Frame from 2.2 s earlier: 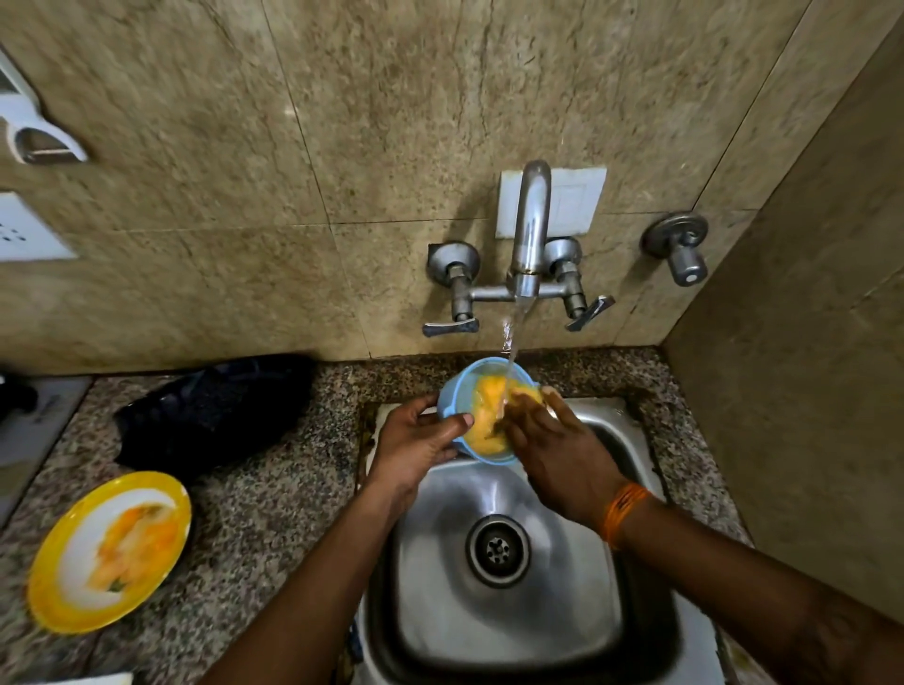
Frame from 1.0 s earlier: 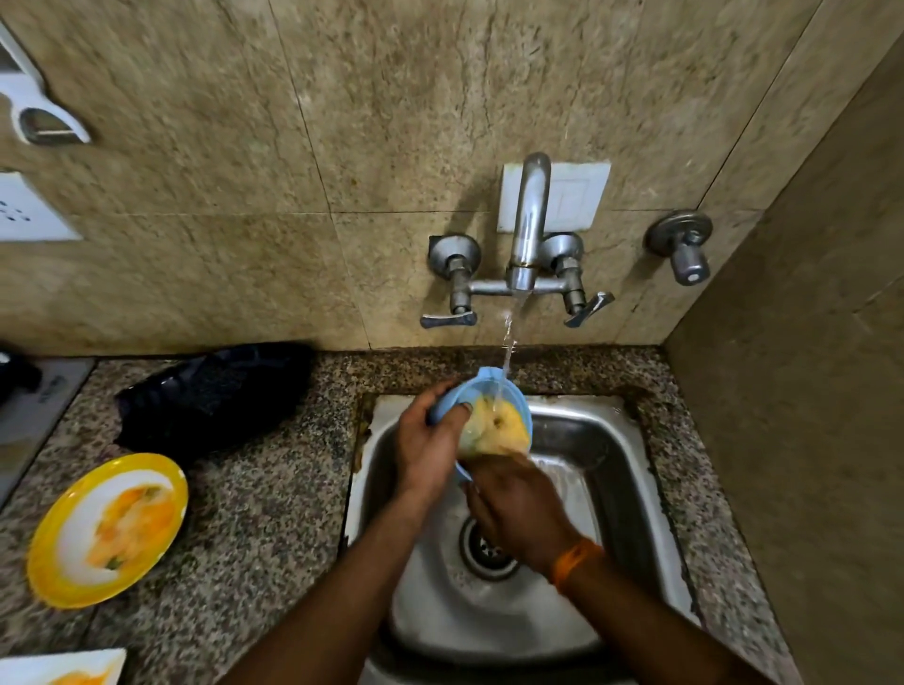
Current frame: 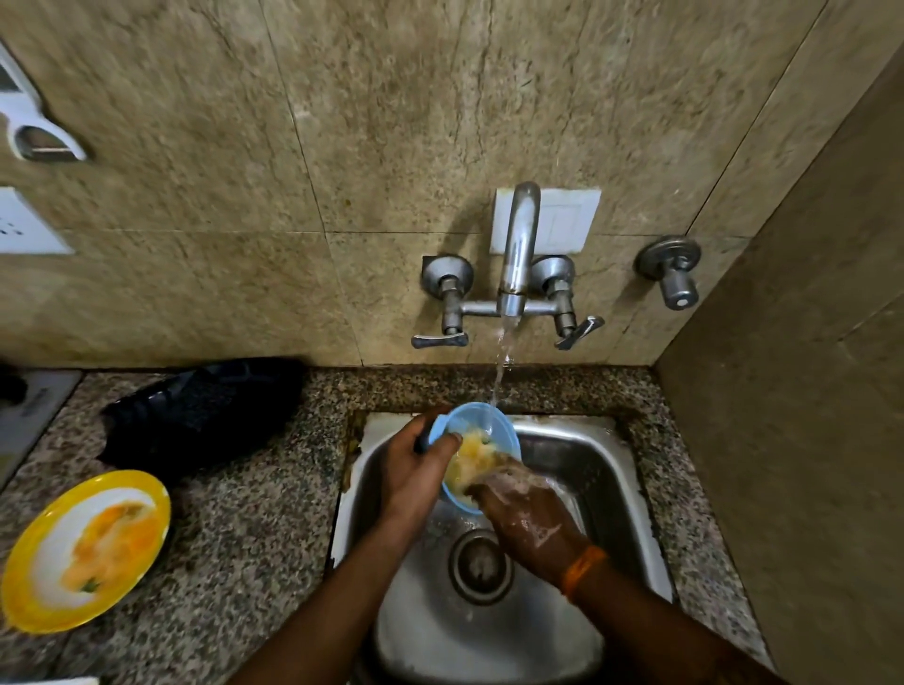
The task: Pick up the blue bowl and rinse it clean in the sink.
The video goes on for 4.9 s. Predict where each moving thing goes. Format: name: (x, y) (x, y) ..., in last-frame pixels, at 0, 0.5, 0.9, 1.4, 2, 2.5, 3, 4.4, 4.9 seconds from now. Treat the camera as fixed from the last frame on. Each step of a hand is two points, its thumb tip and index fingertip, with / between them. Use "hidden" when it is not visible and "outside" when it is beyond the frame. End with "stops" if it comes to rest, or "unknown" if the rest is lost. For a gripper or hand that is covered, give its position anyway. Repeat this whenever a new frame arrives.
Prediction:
blue plastic bowl: (475, 455) (477, 461) (484, 454) (475, 452) (468, 520) (474, 528) (494, 464) (481, 433) (488, 445)
left hand: (452, 434)/(449, 420) (455, 429)/(450, 411) (457, 449)/(454, 420) (447, 430)/(452, 423) (422, 453)/(435, 470) (436, 458)/(444, 487) (462, 418)/(477, 445) (470, 418)/(459, 388) (482, 441)/(466, 397)
right hand: (481, 499)/(458, 483) (485, 495)/(465, 470) (488, 503)/(474, 482) (458, 504)/(464, 498) (509, 488)/(487, 494) (514, 498)/(487, 504) (470, 512)/(464, 494) (495, 516)/(476, 458) (514, 517)/(499, 460)

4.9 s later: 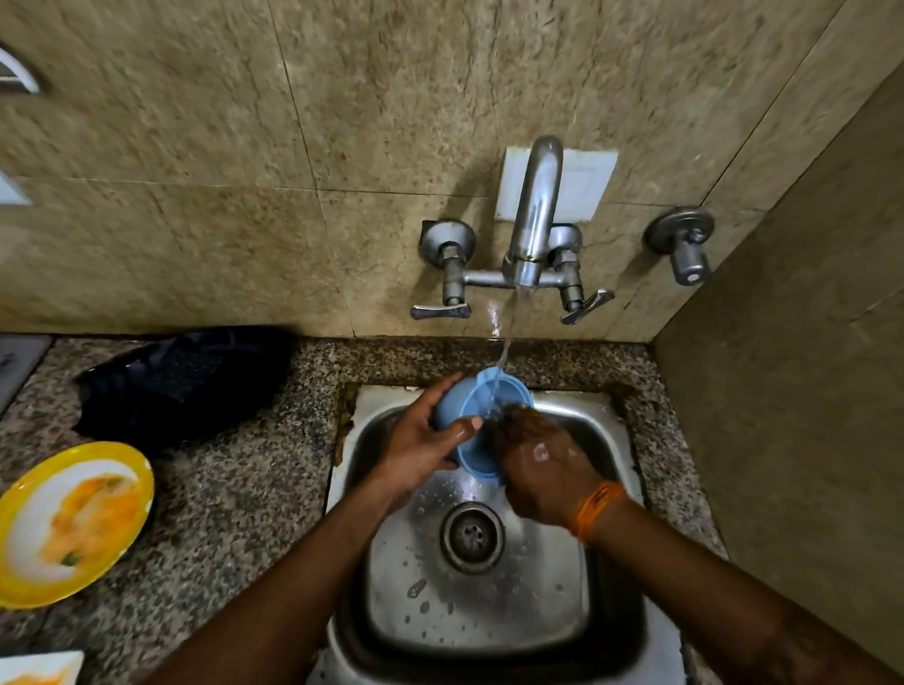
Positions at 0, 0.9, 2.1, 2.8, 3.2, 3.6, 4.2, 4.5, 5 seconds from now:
blue plastic bowl: (487, 421) (472, 419) (466, 400) (478, 389) (460, 390) (451, 428) (473, 495) (470, 434) (495, 429)
left hand: (482, 417)/(465, 371) (455, 391)/(444, 375) (454, 389)/(444, 362) (476, 396)/(449, 359) (456, 394)/(440, 364) (438, 386)/(457, 397) (436, 477)/(450, 461) (459, 445)/(472, 437) (485, 426)/(500, 408)
right hand: (510, 492)/(495, 435) (494, 466)/(474, 441) (465, 464)/(449, 443) (462, 440)/(455, 418) (476, 464)/(457, 442) (461, 458)/(466, 456) (498, 434)/(477, 435) (471, 408)/(471, 401) (487, 351)/(497, 377)

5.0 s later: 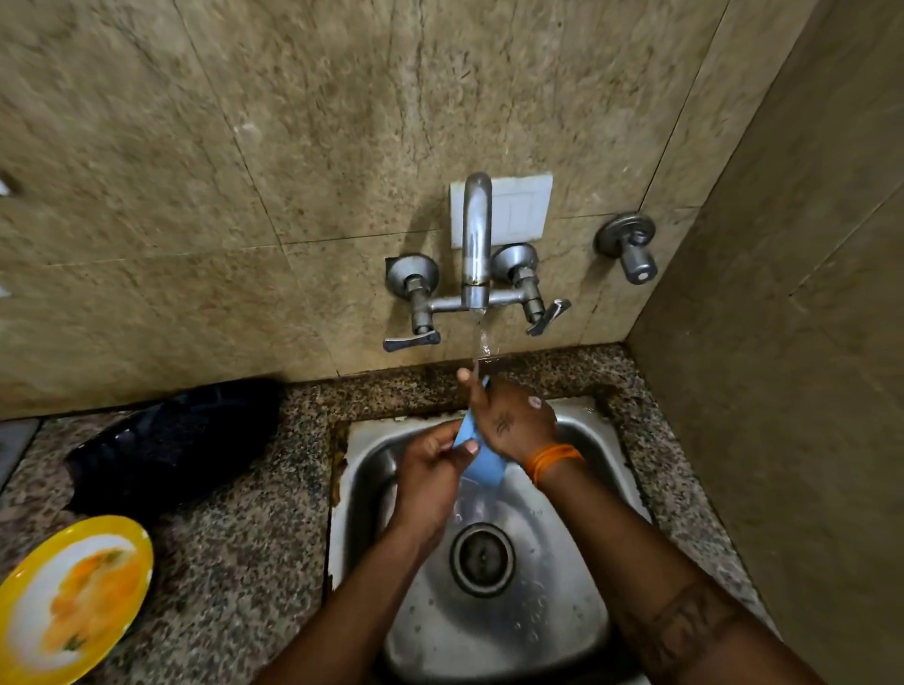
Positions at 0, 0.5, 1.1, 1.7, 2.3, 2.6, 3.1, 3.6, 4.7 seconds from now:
blue plastic bowl: (482, 445) (465, 441) (481, 437) (497, 433) (463, 423) (452, 410) (455, 430) (448, 442) (403, 418)
left hand: (471, 444)/(483, 424) (465, 435)/(475, 419) (522, 390)/(492, 395) (454, 393)/(475, 391) (452, 419)/(460, 406) (434, 416)/(439, 404) (425, 443)/(433, 427) (429, 457)/(432, 435) (402, 429)/(407, 412)
right hand: (462, 371)/(479, 395) (473, 432)/(477, 403) (507, 454)/(491, 450) (551, 410)/(515, 410) (471, 401)/(474, 378) (451, 453)/(454, 401) (433, 471)/(436, 411) (452, 469)/(448, 414) (391, 400)/(407, 398)

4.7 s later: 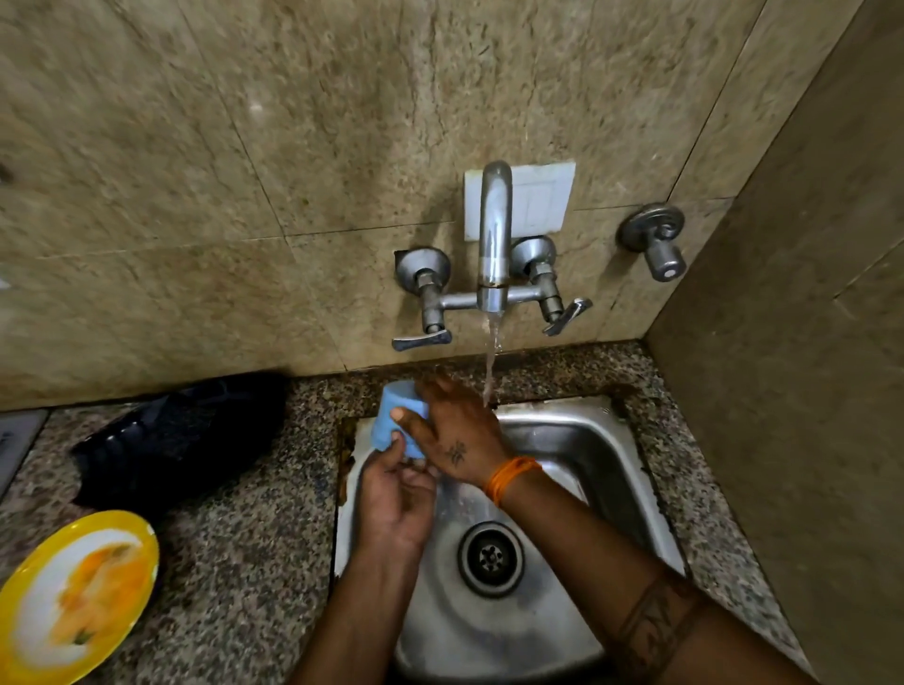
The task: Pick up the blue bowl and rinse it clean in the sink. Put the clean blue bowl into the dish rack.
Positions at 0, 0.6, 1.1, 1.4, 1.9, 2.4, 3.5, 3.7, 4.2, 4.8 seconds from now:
blue plastic bowl: (412, 419) (447, 410) (476, 432) (506, 422) (497, 440) (476, 493) (415, 496) (372, 523) (96, 631) outside
left hand: (411, 432)/(417, 413) (433, 422)/(441, 407) (439, 434)/(443, 429) (443, 440)/(447, 446) (471, 478)/(461, 448) (457, 563)/(462, 477) (403, 589)/(393, 508) (376, 627)/(330, 535) outside outside
right hand: (401, 402)/(417, 399) (472, 353)/(465, 369) (507, 462)/(524, 415) (547, 419)/(534, 440) (534, 448)/(522, 471) (576, 334)/(581, 310) (455, 541)/(461, 515) (411, 556)/(413, 528) (134, 645)/(110, 619) outside

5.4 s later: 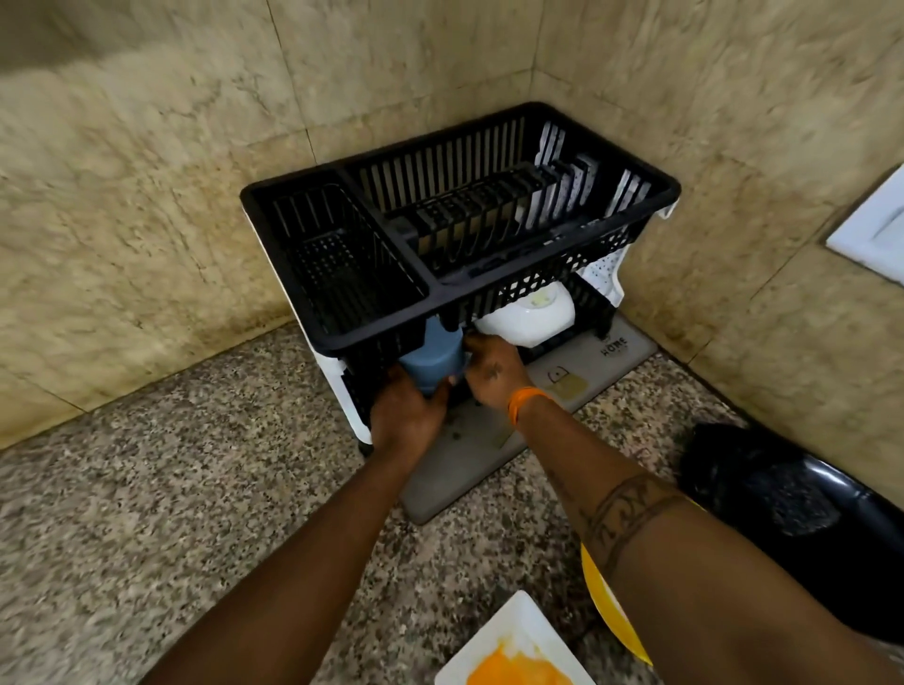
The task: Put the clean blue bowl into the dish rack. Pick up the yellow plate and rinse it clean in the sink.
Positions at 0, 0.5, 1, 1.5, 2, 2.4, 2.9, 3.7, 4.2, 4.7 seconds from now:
yellow-rimmed round plate: (629, 593) (629, 593) (629, 593) (672, 585) outside outside outside outside outside outside
left hand: (451, 375)/(410, 362) (473, 400)/(425, 369) (602, 514)/(580, 533) (611, 545)/(605, 541) outside outside outside outside outside outside
right hand: (463, 367)/(458, 359) (521, 400)/(516, 376) (804, 627)/(792, 606) outside outside unknown

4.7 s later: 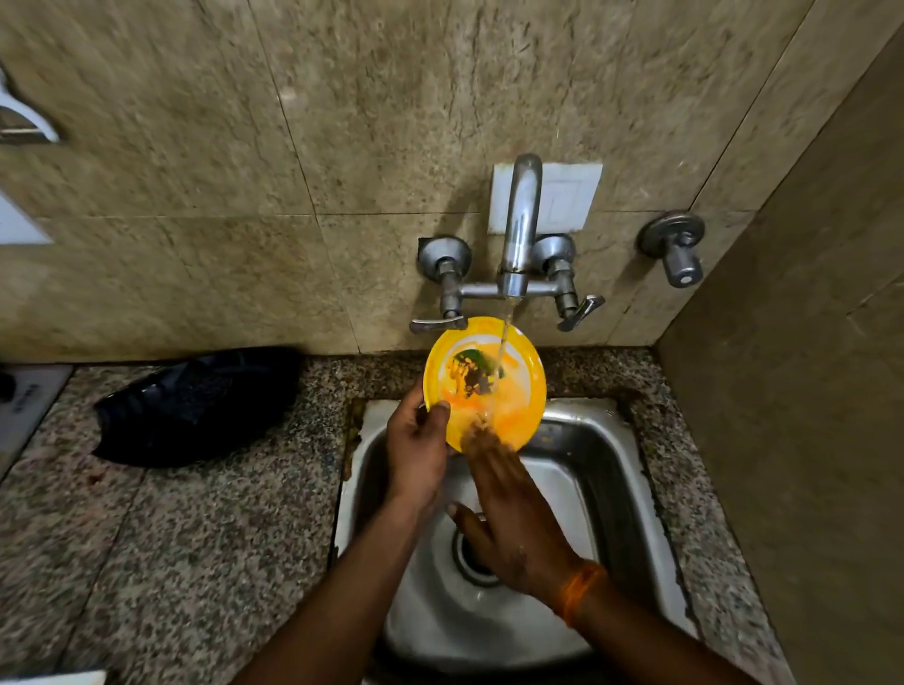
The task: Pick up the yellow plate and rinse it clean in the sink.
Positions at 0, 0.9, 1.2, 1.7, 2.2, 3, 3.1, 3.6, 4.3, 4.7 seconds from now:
yellow-rimmed round plate: (484, 387) (474, 401) (465, 408) (466, 393) (460, 416) (458, 412) (462, 404) (466, 419) (461, 507) (467, 513)
left hand: (440, 411)/(442, 386) (456, 412)/(433, 389) (431, 397)/(431, 393) (456, 404)/(428, 385) (426, 427)/(434, 408) (427, 407)/(429, 397) (455, 423)/(441, 405) (441, 429)/(445, 413) (404, 450)/(423, 463) (417, 445)/(433, 462)
right hand: (465, 500)/(477, 437) (480, 478)/(453, 447) (500, 465)/(478, 433) (502, 460)/(475, 435) (487, 500)/(455, 465) (514, 455)/(488, 434) (481, 468)/(461, 444) (504, 476)/(482, 464) (490, 552)/(485, 516) (494, 555)/(491, 518)

